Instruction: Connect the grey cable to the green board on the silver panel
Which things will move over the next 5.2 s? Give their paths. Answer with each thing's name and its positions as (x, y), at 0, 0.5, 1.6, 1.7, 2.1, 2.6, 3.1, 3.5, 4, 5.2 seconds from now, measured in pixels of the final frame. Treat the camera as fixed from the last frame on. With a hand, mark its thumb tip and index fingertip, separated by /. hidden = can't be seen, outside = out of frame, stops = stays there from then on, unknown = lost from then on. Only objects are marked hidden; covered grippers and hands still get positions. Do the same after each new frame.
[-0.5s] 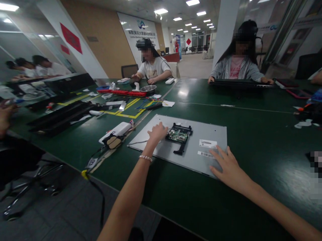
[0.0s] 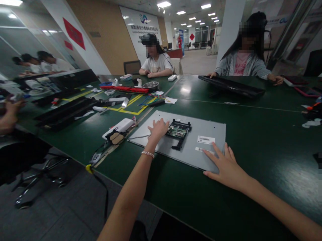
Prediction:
green circuit board in black bracket: (178, 131) (174, 128) (168, 120) stops
grey cable: (141, 137) (143, 132) (150, 124) (151, 124) (154, 122) stops
long white tape strip: hidden hidden hidden hidden (153, 129) (155, 126) (172, 107) (172, 110) stops
short white tape piece: (178, 120) hidden hidden hidden hidden hidden hidden hidden (171, 112) hidden
left hand: (168, 122)/(164, 121) (172, 122)/(166, 118) (177, 120)/(170, 117) (177, 120)/(170, 116) (154, 127)/(154, 123) (152, 123)/(155, 122) (169, 105)/(170, 104) (168, 107)/(170, 107) (169, 114)/(172, 114) (145, 118)/(146, 116)
right hand: (205, 173)/(205, 150) (196, 167)/(197, 147) unknown

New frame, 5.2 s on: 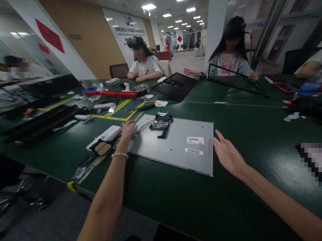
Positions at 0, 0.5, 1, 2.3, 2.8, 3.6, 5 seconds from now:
silver metal panel: (171, 141) (185, 146) (193, 149) (216, 154) (228, 156) (232, 155) (232, 155)
green circuit board in black bracket: (161, 124) (171, 127) (177, 129) (196, 133) (206, 135) (209, 135) (219, 141)
grey cable: (141, 129) (150, 134) (157, 136) (175, 141) (184, 144) (185, 145) (185, 153)
left hand: (135, 125)/(136, 122) (145, 127)/(144, 123) (147, 127)/(148, 128) (168, 130)/(161, 137) (176, 133)/(170, 142) (178, 134)/(172, 143) (207, 149)/(211, 125)
right hand: (220, 137)/(217, 130) (250, 145)/(240, 136) (264, 146)/(252, 137) (275, 148)/(278, 137) (275, 149)/(280, 140) (272, 151)/(277, 141) (248, 155)/(245, 145)

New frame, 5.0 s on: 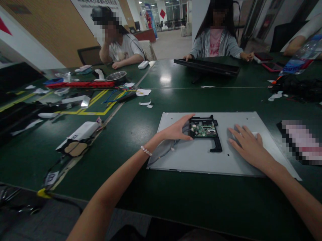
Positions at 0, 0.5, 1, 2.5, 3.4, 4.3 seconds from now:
green circuit board in black bracket: (204, 129) (209, 134) stops
grey cable: (170, 146) (170, 149) (178, 145) stops
short white tape piece: (150, 106) (150, 106) hidden (155, 105) (200, 121) (200, 120)
left hand: (191, 139)/(195, 114) (196, 145)/(201, 119) (163, 111)/(162, 102) (156, 105)/(157, 106) (200, 123)/(201, 125) (156, 108)/(154, 102)

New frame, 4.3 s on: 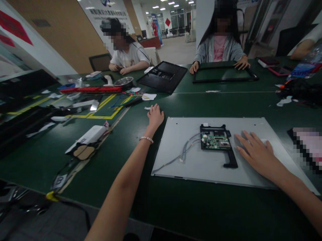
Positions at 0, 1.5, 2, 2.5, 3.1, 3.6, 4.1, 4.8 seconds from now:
grey cable: (183, 151) (192, 142) (185, 150) (193, 140) stops
long white tape strip: (149, 108) (184, 138) (182, 141) (189, 145) (191, 145) (192, 146) (192, 147) (191, 145)
left hand: (162, 112)/(159, 106) (190, 151)/(198, 149) (180, 139)/(185, 135) (183, 143)/(187, 139) (188, 149)/(192, 148) (189, 151)/(194, 146) (187, 149)/(192, 145) (186, 147)/(190, 145)
right hand: (239, 148)/(236, 137) (217, 151)/(209, 134) (196, 147)/(188, 143) (197, 151)/(193, 153) (195, 163)/(190, 155) (194, 194)/(192, 161) (198, 197)/(195, 166) (221, 164)/(213, 148)

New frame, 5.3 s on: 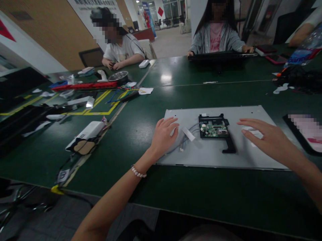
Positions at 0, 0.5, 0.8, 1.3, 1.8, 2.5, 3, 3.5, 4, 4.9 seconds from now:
silver metal panel: (221, 136) (221, 136) (222, 136) (218, 135) (192, 134) (178, 133) (161, 130) (156, 129) stops
green circuit board in black bracket: (214, 128) (214, 128) (214, 128) (211, 127) (185, 125) (175, 126) (160, 123) (158, 123) (155, 122) (148, 115)
grey cable: (183, 140) (183, 140) (183, 140) (181, 139) (164, 129) (137, 140) (128, 131) (125, 131) (121, 131) (120, 122)
long white tape strip: (189, 134) (189, 134) (189, 134) (186, 133) (161, 130) (147, 130) (137, 129) (132, 128) stops
short white tape piece: (204, 115) (204, 115) (204, 115) (201, 114) (179, 113) (170, 113) (157, 111) (155, 111) (153, 111) (150, 103)
left hand: (176, 128)/(181, 127) (166, 124)/(168, 118) (164, 121)/(166, 119) (159, 119)/(160, 114) (161, 120)/(160, 113) (164, 122)/(163, 114) (166, 125)/(163, 115) (166, 130)/(163, 119) (163, 127)/(160, 119) (156, 114)/(153, 110)
right hand: (244, 133)/(238, 124) (265, 126)/(264, 118) (271, 125)/(267, 120) (278, 118)/(272, 112) (238, 147)/(233, 128) (209, 159)/(208, 137) (185, 154)/(188, 135) (182, 153)/(185, 135) (177, 153)/(179, 135) (177, 152)/(178, 136)

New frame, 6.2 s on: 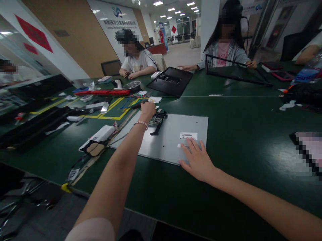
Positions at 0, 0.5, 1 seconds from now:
left hand: (152, 108)/(152, 108) (161, 110)/(159, 109) (159, 107)/(160, 107)

